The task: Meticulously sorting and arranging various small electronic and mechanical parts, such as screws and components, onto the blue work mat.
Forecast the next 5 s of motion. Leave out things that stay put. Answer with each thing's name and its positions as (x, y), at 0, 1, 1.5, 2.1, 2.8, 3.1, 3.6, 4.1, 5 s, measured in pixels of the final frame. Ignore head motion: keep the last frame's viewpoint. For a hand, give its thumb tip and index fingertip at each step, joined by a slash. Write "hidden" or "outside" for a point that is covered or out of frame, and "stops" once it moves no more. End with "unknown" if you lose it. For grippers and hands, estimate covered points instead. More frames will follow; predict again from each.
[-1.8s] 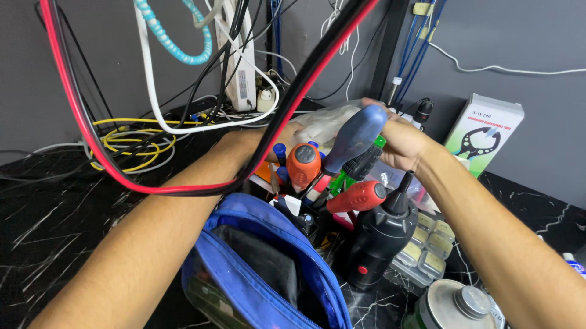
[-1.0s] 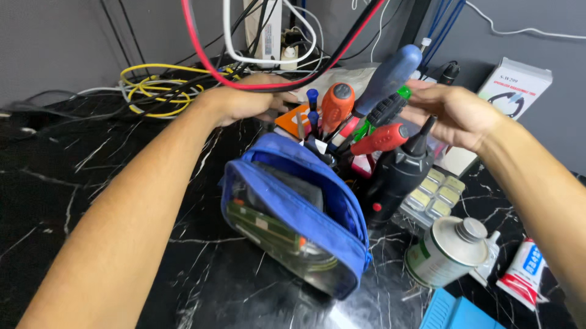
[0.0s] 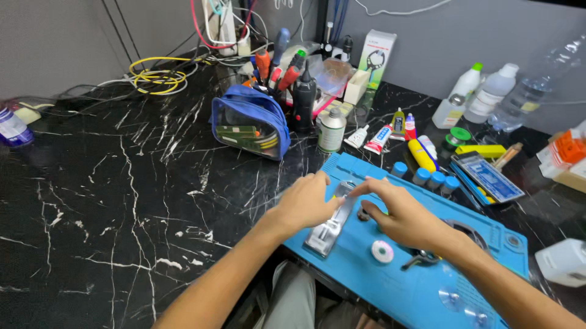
green-lidded soldering paste jar: (406, 212) (412, 220) (438, 214) (457, 216) (494, 229) (425, 217) (422, 225) stops
small white and pink wick spool: (382, 251) (382, 251) (382, 251) (382, 251) (382, 251) (382, 251) (385, 252) (405, 235) (533, 283)
left hand: (337, 204)/(325, 191) (373, 225)/(386, 211) (447, 232)/(453, 193) (453, 232)/(469, 197) (440, 272)/(428, 234) (434, 277)/(419, 271) (381, 267)/(388, 242) (404, 254)/(411, 230) (536, 299)/(535, 275)
right hand: (365, 208)/(352, 198) (414, 244)/(398, 209) (449, 220)/(444, 174) (467, 222)/(453, 203) (481, 252)/(503, 204) (426, 243)/(424, 195) (428, 254)/(423, 218) (442, 272)/(438, 237) (518, 300)/(539, 275)

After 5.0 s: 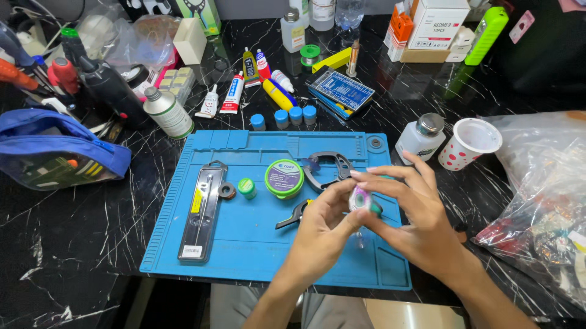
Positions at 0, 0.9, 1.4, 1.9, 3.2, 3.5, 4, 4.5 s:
small white and pink wick spool: (360, 200) (352, 216) (346, 220) (346, 220) (346, 220) (346, 220) (346, 220) hidden
teal-handled suction pliers: (341, 168) (348, 179) (368, 189) (372, 185) stops
left hand: (365, 214)/(367, 187) (350, 219)/(345, 215) (345, 211)/(338, 206) (413, 245)/(413, 221) (397, 251)/(428, 238) (402, 248)/(432, 241) (394, 220)/(425, 203) (390, 184)/(397, 167)
right hand: (357, 219)/(360, 191) (365, 219)/(368, 177) (384, 223)/(383, 185) (424, 259)/(423, 214) (437, 250)/(436, 223) (438, 250)/(433, 227) (433, 196)/(428, 160) (416, 158)/(413, 118)

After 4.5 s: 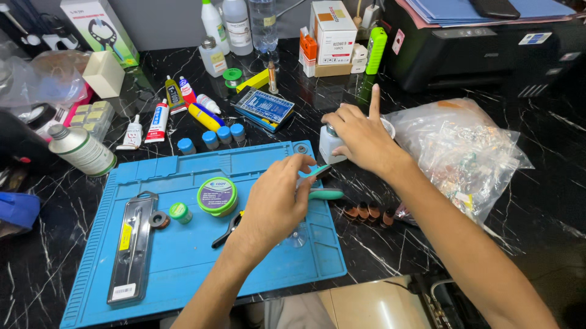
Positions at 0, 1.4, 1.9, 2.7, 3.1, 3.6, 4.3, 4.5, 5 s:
white pump dispenser bottle with metal cap: (331, 143) hidden (257, 48) (256, 51) stops
pump dispenser bottle with yellow label: (212, 57) (212, 57) (215, 55) (235, 51) (238, 51) (237, 51) (233, 48) stops
left hand: (311, 185)/(314, 169) (213, 83)/(200, 58) (219, 69)/(213, 39) (236, 64)/(231, 32) (240, 66)/(234, 43) (243, 65)/(236, 51) (230, 38)/(241, 50) (229, 38)/(242, 50) (234, 44)/(239, 52)
right hand: (337, 159)/(328, 125) (253, 53)/(266, 48) (258, 54)/(259, 36) (253, 63)/(266, 49) (255, 66)/(263, 51) (253, 72)/(265, 54) (264, 68)/(266, 46) (260, 72)/(267, 45) (262, 73)/(264, 49)

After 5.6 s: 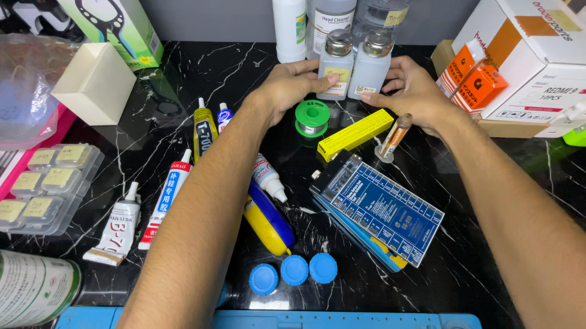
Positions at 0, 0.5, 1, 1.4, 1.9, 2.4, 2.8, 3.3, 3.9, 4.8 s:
pump dispenser bottle with yellow label: (335, 68) (341, 62) (340, 62) (339, 62) (353, 59) stops
head cleaner bottle with white cap: (333, 18) (333, 18) (333, 18) (333, 18) (333, 18) (335, 18) (337, 19) (317, 35) (291, 63) (287, 57)
white bottle with green cap: (290, 29) (290, 29) (290, 29) (290, 29) (290, 29) (290, 29) (290, 29) (290, 29) (290, 29) (315, 16)
left hand: (338, 87)/(325, 69) (341, 85)/(323, 81) (334, 93)/(311, 83) (323, 89)/(309, 78) (339, 92)/(335, 79) outside outside outside (316, 1)/outside (295, 33)/(301, 36)
right hand: (363, 102)/(380, 75) (362, 96)/(382, 70) (363, 98)/(386, 67) (362, 99)/(388, 66) (358, 95)/(394, 63) (355, 100)/(397, 56) (355, 100)/(396, 57) (351, 105)/(394, 60) (353, 106)/(387, 64) (353, 106)/(411, 43)

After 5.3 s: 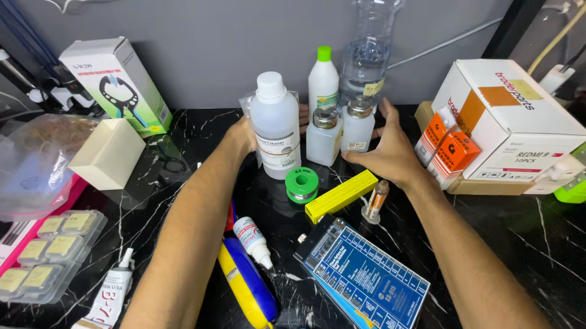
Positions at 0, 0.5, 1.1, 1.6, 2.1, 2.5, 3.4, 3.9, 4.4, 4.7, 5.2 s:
pump dispenser bottle with yellow label: (323, 138) (323, 138) (333, 133) (337, 130) (333, 124) (327, 119) (328, 134) stops
head cleaner bottle with white cap: (276, 129) (276, 129) (276, 129) (276, 129) (276, 129) (276, 129) (272, 127) (339, 130) (419, 135) (430, 139) (431, 134)
bundle of orange and white boxes: (446, 149) (446, 149) (446, 149) (446, 149) (446, 149) (446, 149) (446, 149) (446, 149) (453, 152) (453, 162) (449, 159)
left hand: (296, 102)/(302, 102) (241, 128)/(241, 108) (332, 163)/(329, 115) (329, 159)/(335, 111) (331, 155)/(343, 101) (341, 170)/(331, 94) (300, 147)/(255, 126) unknown
right hand: (346, 162)/(388, 107) (344, 162)/(378, 119) (340, 164)/(364, 129) (339, 160)/(380, 114) (341, 159)/(374, 134) (340, 157)/(373, 134) (362, 168)/(380, 156) (402, 183)/(388, 177) (453, 200)/(446, 192) (467, 189)/(469, 164) (456, 186)/(466, 155)

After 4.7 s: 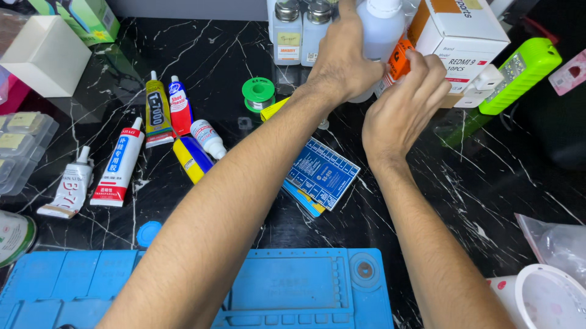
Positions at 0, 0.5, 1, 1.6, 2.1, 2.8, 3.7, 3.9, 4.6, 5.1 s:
head cleaner bottle with white cap: (380, 38) (383, 36) (382, 21) (378, 20) (357, 29) stops
green solder wire spool: (258, 94) (258, 94) (258, 94) (258, 94) (258, 94) (258, 94) (262, 87) (262, 85) (254, 45) (251, 39)
bundle of orange and white boxes: (398, 62) (396, 62) (395, 53) (392, 52) (391, 53) (402, 40) (393, 48) stops
left hand: (380, 72)/(359, 14) (381, 69)/(359, 18) (368, 41)/(367, 38) (368, 30)/(372, 36) (287, 22)/(292, 25) (241, 66)/(238, 75) (267, 106)/(268, 71) (266, 101)/(266, 70) (250, 71)/(249, 33) (262, 53)/(241, 29)
right hand: (406, 87)/(410, 61) (399, 89)/(409, 54) (394, 85)/(409, 52) (386, 81)/(409, 49) (383, 85)/(414, 47) (381, 88)/(378, 51) (366, 57)/(362, 54) (361, 88)/(354, 87) (339, 78)/(337, 84) (339, 78)/(337, 80)

